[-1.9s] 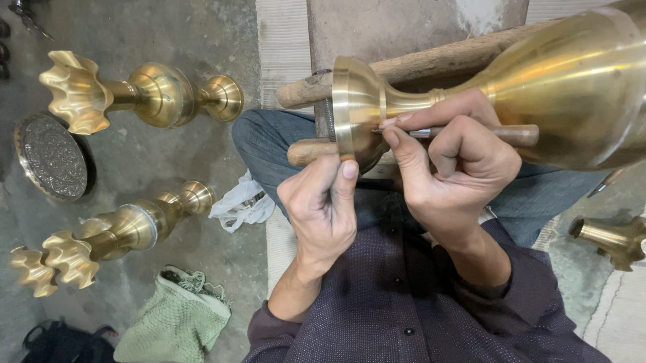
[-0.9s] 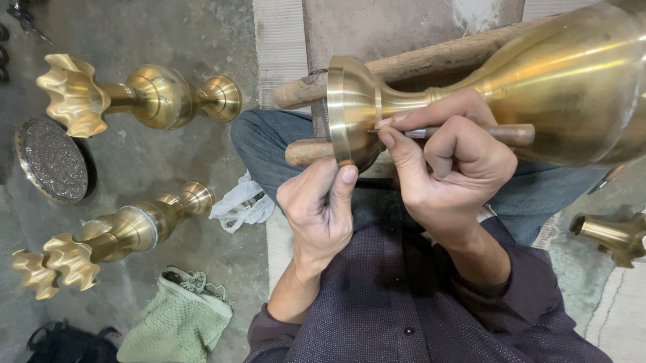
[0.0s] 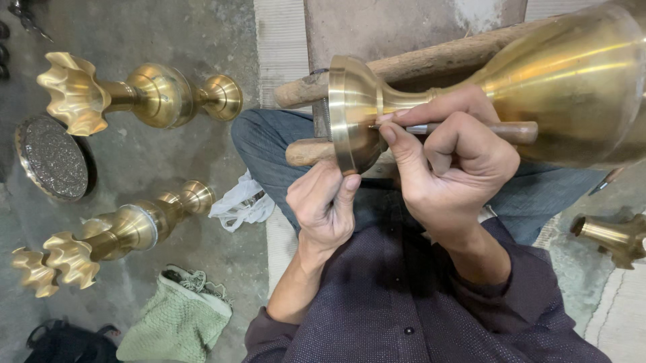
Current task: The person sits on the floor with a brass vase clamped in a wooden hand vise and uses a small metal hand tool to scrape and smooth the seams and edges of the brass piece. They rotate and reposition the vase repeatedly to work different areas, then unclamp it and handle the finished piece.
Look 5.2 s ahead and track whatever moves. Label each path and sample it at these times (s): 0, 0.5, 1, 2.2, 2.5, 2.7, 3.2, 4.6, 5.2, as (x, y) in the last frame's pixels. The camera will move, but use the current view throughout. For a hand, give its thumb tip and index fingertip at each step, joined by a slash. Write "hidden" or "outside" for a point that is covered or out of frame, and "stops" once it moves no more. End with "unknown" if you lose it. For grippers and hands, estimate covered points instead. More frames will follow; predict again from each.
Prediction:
brass vase body: (568, 87) (570, 88) (570, 88) (570, 88) (573, 88) (572, 87) (573, 87) (595, 95) (588, 107)
flared brass vase foot: (360, 113) (360, 115) (363, 113) (361, 111) (361, 114) (360, 114) (360, 113) (386, 143) (373, 175)
metal scraper with wooden handle: (453, 130) (454, 132) (461, 124) (454, 134) (454, 131) (454, 126) (453, 134) (555, 234) (578, 246)
left hand: (360, 170)/(349, 176) (349, 150)/(344, 163) (363, 177)/(358, 160) (358, 163)/(353, 160) (354, 159)/(352, 158) (359, 172)/(353, 158) (359, 166)/(349, 176) (363, 171)/(328, 131) (334, 194)/(308, 157)
right hand: (383, 122)/(432, 171) (386, 128)/(437, 176) (398, 123)/(430, 146) (384, 124)/(420, 168) (388, 123)/(423, 161) (388, 118)/(422, 157) (387, 125)/(422, 169) (498, 225)/(526, 256) (525, 229)/(552, 259)

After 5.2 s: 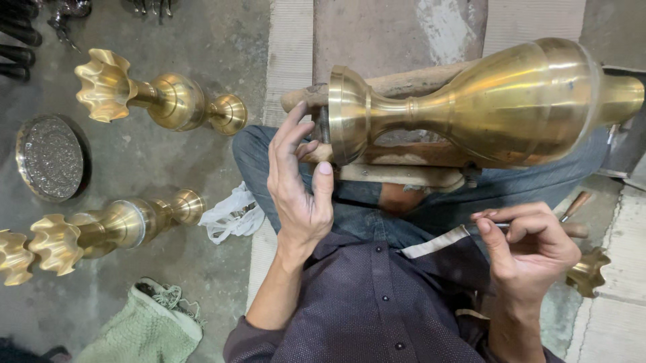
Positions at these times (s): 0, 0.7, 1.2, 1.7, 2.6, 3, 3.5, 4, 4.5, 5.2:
brass vase body: (520, 104) (520, 104) (519, 103) (517, 104) (543, 34) (325, 78) (297, 145) (304, 180) (317, 144) (333, 113)
flared brass vase foot: (357, 115) (357, 115) (343, 89) (339, 83) (416, 196) (456, 181) (470, 180) (485, 184) (497, 172) (497, 103)
metal scraper with wooden handle: (525, 228) (492, 226) (497, 232) (505, 234) (496, 233) (521, 220) (547, 213) (562, 207) (583, 189) (572, 127)
left hand: (327, 157)/(308, 126) (346, 127)/(355, 92) (416, 117)/(439, 64) (399, 113)/(399, 104) (462, 171)/(444, 133) (443, 168)/(440, 150) (439, 185)/(430, 155) (448, 198)/(437, 161) (440, 193)/(440, 152) (302, 136)/(276, 65)
right hand: (484, 215)/(506, 240) (448, 220)/(471, 241) (449, 227)/(472, 247) (454, 229)/(478, 247) (458, 247)/(468, 243) (470, 215)/(475, 213) (496, 208)/(486, 199) (512, 208)/(499, 198) (528, 181)/(504, 202) (546, 101)/(515, 143)

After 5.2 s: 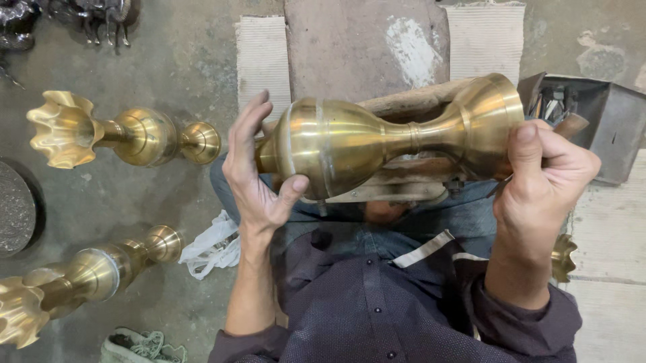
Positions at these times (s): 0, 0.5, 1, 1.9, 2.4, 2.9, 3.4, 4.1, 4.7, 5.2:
brass vase body: (328, 147) (334, 146) (335, 146) (336, 146) (332, 146) (341, 144) (354, 142) stops
flared brass vase foot: (481, 127) (481, 121) (483, 126) (492, 138) (506, 115) (508, 119) (505, 122) (506, 123) (507, 117) (508, 117)
metal scraper with wooden handle: (550, 146) (548, 139) (549, 141) (567, 141) (593, 146) (589, 161) (588, 155) (596, 146) (586, 154) (578, 157)
left hand: (306, 177)/(266, 105) (355, 201)/(309, 101) (354, 187)/(313, 108) (350, 187)/(312, 105) (348, 177)/(309, 102) (360, 175)/(320, 97) (376, 172)/(334, 94) stops
right hand: (526, 124)/(500, 161) (539, 125)/(506, 162) (511, 126)/(507, 144) (518, 137)/(513, 154) (521, 164)/(526, 159) (510, 180)/(534, 172) (517, 166)/(533, 163) (534, 151)/(539, 152) (517, 162)/(528, 151) (520, 169)/(526, 155)

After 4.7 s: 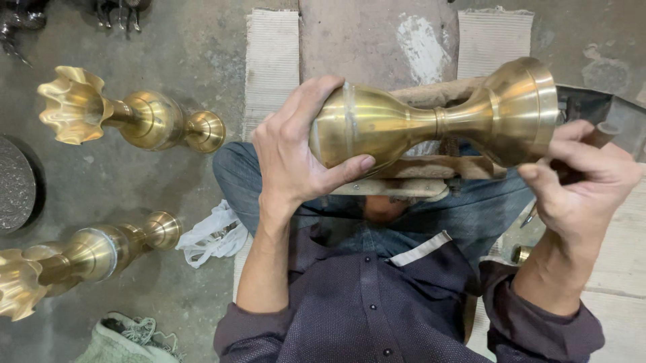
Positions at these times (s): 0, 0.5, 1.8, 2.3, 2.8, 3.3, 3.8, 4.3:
metal scraper with wooden handle: (587, 151) (579, 156) (601, 138) (597, 137) (597, 134) (593, 134) (593, 136) (589, 142)
right hand: (520, 157)/(532, 147) (522, 165)/(529, 152) (536, 153)/(545, 149) (536, 149)/(542, 145) (538, 145)/(545, 138) (539, 152)/(543, 140) (536, 149)/(542, 138) (533, 159)/(539, 142)

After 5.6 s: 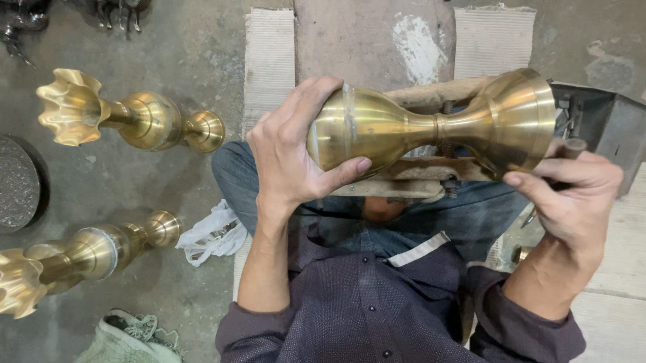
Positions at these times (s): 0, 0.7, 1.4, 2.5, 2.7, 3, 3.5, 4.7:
brass vase body: (356, 129) (341, 131) (360, 129) (399, 125) (394, 125) (384, 125) (378, 121) (379, 119)
flared brass vase foot: (510, 124) (463, 124) (606, 119) (562, 216) (557, 215) stops
metal scraper with wooden handle: (563, 163) (541, 154) hidden hidden hidden (605, 223) (502, 110) (501, 112)
left hand: (375, 158)/(336, 83) (342, 160)/(311, 90) (377, 159)/(336, 86) (409, 176)/(369, 78) (407, 180)/(373, 76) (394, 181)/(355, 83) (389, 171)/(356, 80) (386, 163)/(356, 80)
right hand: (507, 170)/(520, 165) (493, 173)/(496, 164) (627, 168)/(626, 164) (577, 197)/(570, 203) (568, 199)/(564, 202) (597, 201)/(642, 193) (462, 111)/(505, 70) (452, 114)/(466, 122)

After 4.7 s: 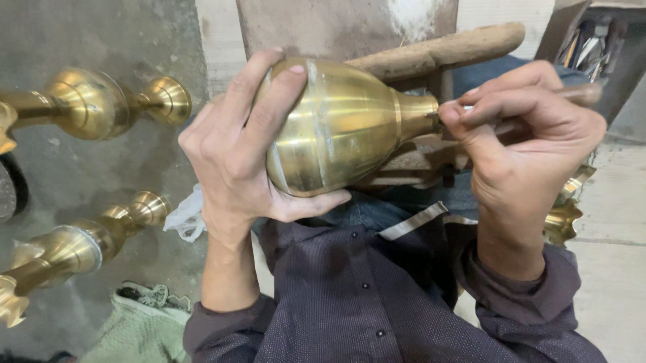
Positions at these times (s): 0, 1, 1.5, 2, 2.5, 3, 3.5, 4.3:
metal scraper with wooden handle: (515, 103) (514, 111) (513, 115) (516, 114) (514, 113) (519, 119) (522, 120) (514, 107)
left hand: (353, 181)/(296, 74) (355, 170)/(301, 70) (351, 173)/(303, 71) (352, 174)/(302, 75) (349, 174)/(305, 75) (344, 176)/(299, 79) (345, 175)/(298, 78) (350, 177)/(311, 84)
right hand: (444, 103)/(463, 117) (447, 112)/(466, 136) (446, 114)/(464, 139) (449, 111)/(467, 141) (446, 110)/(471, 136) (449, 115)/(476, 147) (458, 117)/(481, 153) (445, 109)/(468, 140)

